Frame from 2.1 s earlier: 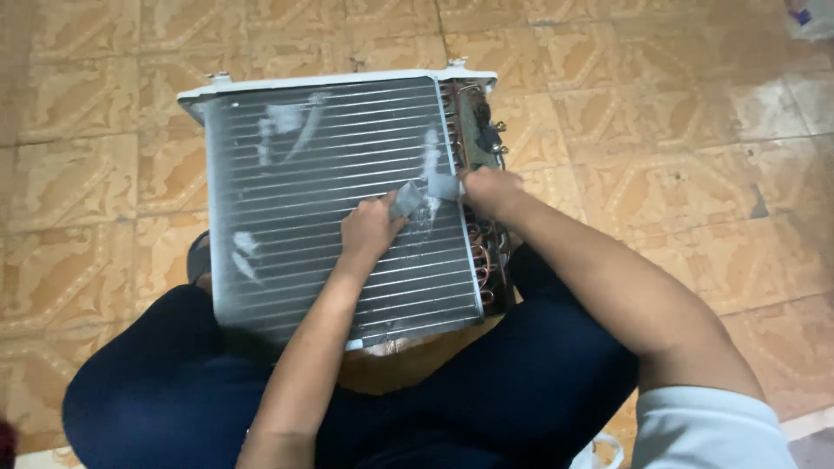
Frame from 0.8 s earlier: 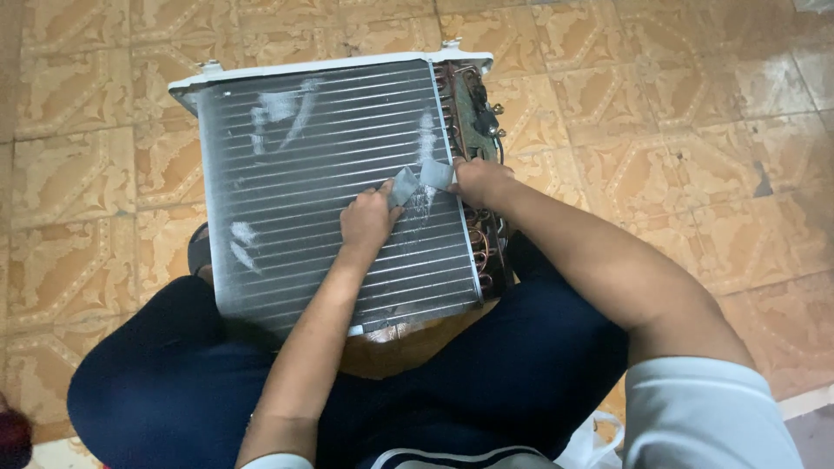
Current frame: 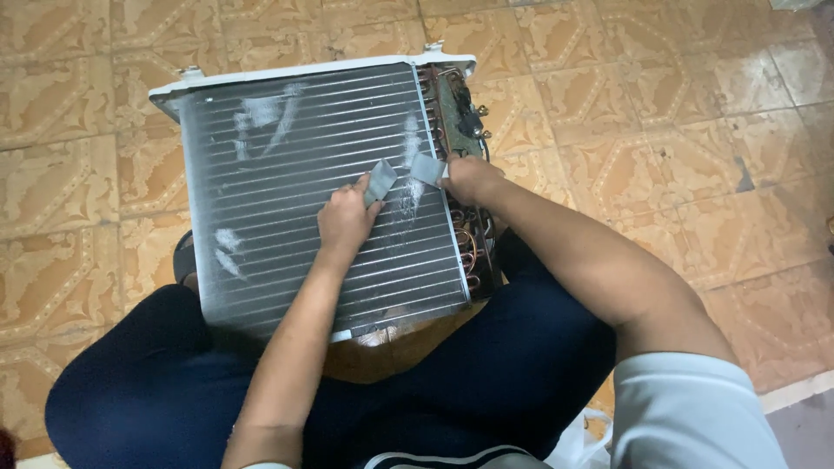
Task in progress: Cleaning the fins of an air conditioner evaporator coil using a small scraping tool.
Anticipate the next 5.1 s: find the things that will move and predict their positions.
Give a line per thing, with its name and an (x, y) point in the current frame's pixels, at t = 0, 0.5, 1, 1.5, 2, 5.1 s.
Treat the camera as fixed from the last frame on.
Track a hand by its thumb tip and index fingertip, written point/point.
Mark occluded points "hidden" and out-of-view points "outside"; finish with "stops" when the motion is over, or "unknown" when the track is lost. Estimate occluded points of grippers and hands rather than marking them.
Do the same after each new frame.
grey metal scraper: (377, 185) (383, 194) (384, 190) (383, 191) (382, 194) outside
left hand: (379, 205)/(367, 180) (384, 212)/(375, 183) (384, 210)/(375, 184) (383, 212)/(375, 186) (384, 212)/(372, 188) outside

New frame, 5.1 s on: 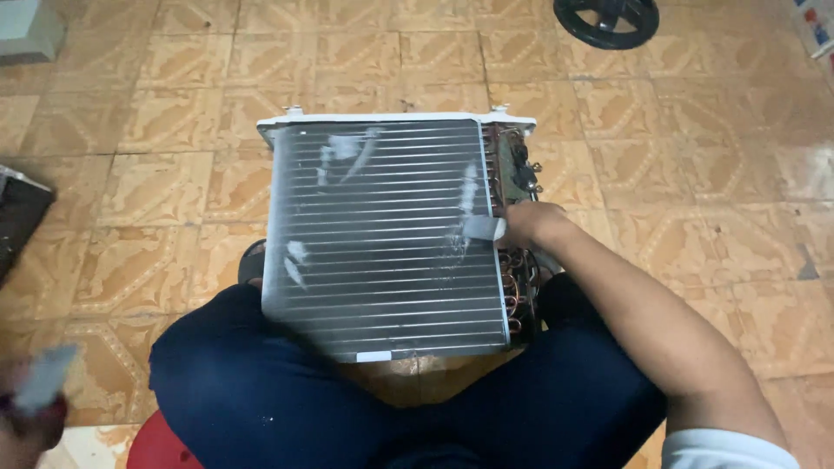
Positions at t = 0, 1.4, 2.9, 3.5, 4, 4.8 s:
grey metal scraper: (42, 382) (444, 238) (437, 240) stops
left hand: (48, 392)/(16, 368) (438, 255)/(424, 239) (436, 255)/(415, 249) (437, 255)/(419, 241) (441, 260)/(421, 249) (437, 264)/(417, 254)
right hand: (495, 248)/(510, 230) (494, 240)/(502, 229) (488, 238)/(489, 225) (490, 235)/(500, 231) (489, 236)/(503, 233) (500, 240)/(513, 236)

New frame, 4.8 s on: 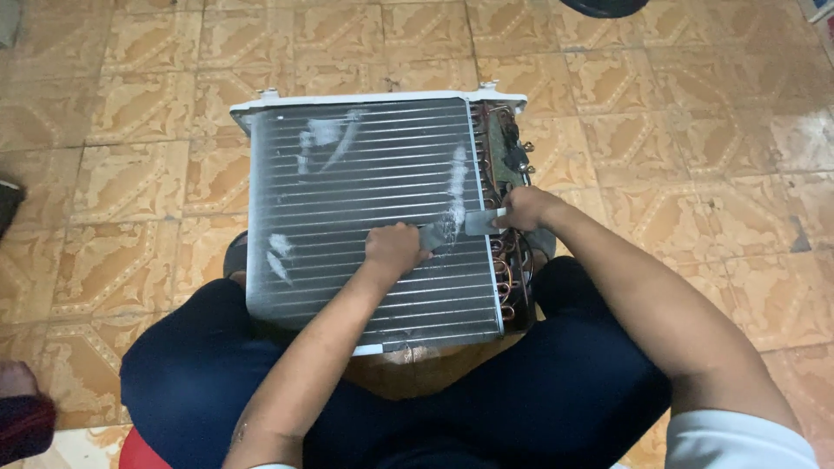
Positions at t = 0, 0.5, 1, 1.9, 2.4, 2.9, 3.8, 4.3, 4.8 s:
metal scraper with white handle: (490, 220) (482, 213) (468, 219) (469, 221) (468, 221) stops
left hand: (427, 255)/(405, 245) (424, 251)/(405, 238) (421, 248)/(405, 230) (424, 244)/(410, 225) (418, 230)/(410, 226) (418, 237)/(408, 222) (417, 240)/(408, 223) stops
right hand: (491, 227)/(504, 222) (490, 224)/(498, 215) (478, 225)/(481, 213) (476, 226)/(479, 217) (475, 233)/(479, 220) (481, 238)/(479, 218) (478, 236)/(484, 223) stops

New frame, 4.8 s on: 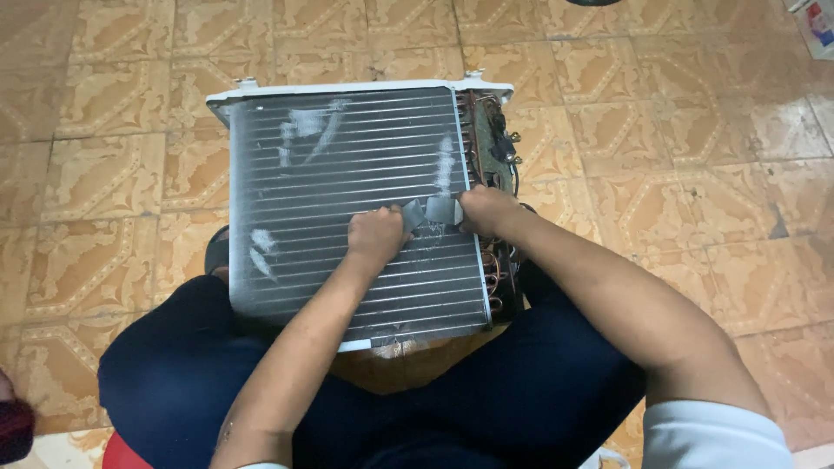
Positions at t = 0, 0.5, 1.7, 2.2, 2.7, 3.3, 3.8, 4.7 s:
grey metal scraper: (409, 216) (402, 213) (407, 207) (414, 205) (419, 197) (428, 209) (416, 217) (422, 217)
metal scraper with white handle: (447, 211) (448, 207) (469, 193) (469, 194) (462, 199) (467, 177) (457, 199) (460, 203)
left hand: (405, 237)/(391, 218) (404, 232)/(387, 215) (413, 221)/(393, 210) (417, 227)/(394, 209) (408, 205)/(409, 204) (417, 216)/(412, 218) (407, 228)/(405, 226) (410, 224)/(410, 218)
right hand: (464, 227)/(469, 220) (466, 224)/(462, 211) (483, 212)/(490, 201) (472, 216)/(484, 201) (475, 213)/(481, 208) (471, 186)/(493, 191) (464, 205)/(472, 209) (462, 202)/(477, 210)

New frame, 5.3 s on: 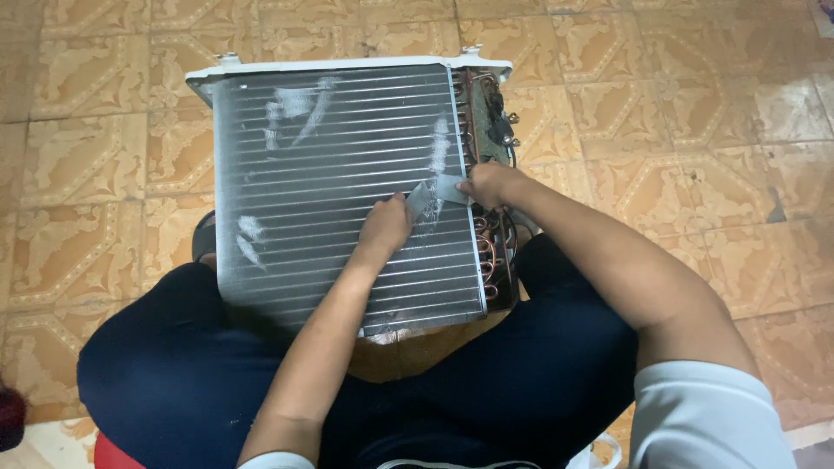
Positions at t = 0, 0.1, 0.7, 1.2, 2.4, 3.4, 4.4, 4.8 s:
grey metal scraper: (416, 203) (417, 202) (400, 184) outside hidden (381, 296) (413, 197) (415, 200)
left hand: (405, 212)/(403, 204) (404, 212)/(402, 204) (388, 200)/(391, 197) outside outside (349, 327)/(403, 301) (405, 207)/(406, 194) (406, 208)/(406, 198)
right hand: (458, 186)/(479, 201) (457, 189)/(479, 204) (451, 190)/(474, 196) (452, 192)/(471, 201) (461, 204)/(472, 208) (460, 211)/(474, 213) (458, 190)/(468, 188) (464, 189)/(469, 180)

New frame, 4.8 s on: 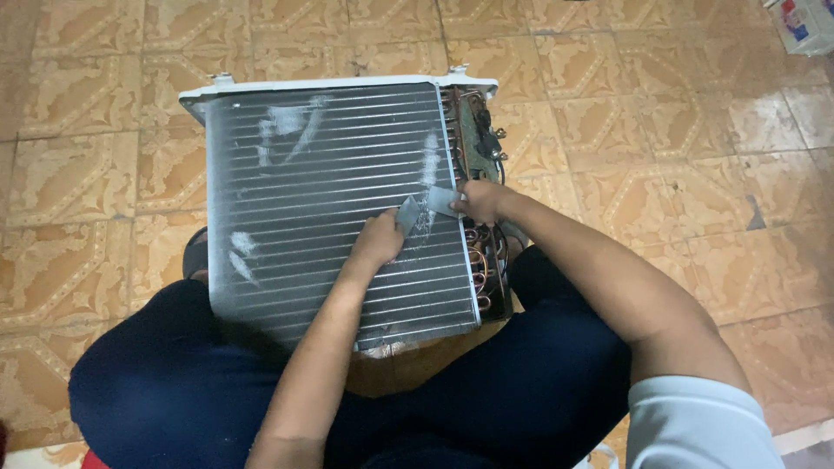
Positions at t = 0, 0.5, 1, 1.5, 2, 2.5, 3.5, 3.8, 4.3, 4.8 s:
grey metal scraper: (407, 216) (408, 217) (407, 219) (401, 216) (259, 189) (402, 211) (404, 216) (393, 193) (406, 217) (388, 198)
metal scraper with white handle: (450, 202) (445, 208) (437, 202) (447, 203) (452, 162) (452, 198) (444, 204) (437, 179) (438, 207) (439, 179)
left hand: (399, 225)/(398, 215) (401, 227)/(401, 216) (400, 226)/(400, 216) (394, 223)/(395, 213) (260, 192)/(280, 194) (390, 216)/(395, 208) (390, 223)/(393, 216) (382, 202)/(383, 194) (393, 222)/(399, 220) (378, 204)/(381, 199)
right hand: (455, 205)/(459, 196) (453, 209)/(457, 205) (445, 207)/(449, 211) (450, 208)/(459, 204) (452, 171)/(472, 161) (457, 207)/(475, 207) (450, 203)/(462, 210) (445, 185)/(457, 195) (444, 209)/(459, 221) (448, 184)/(458, 195)

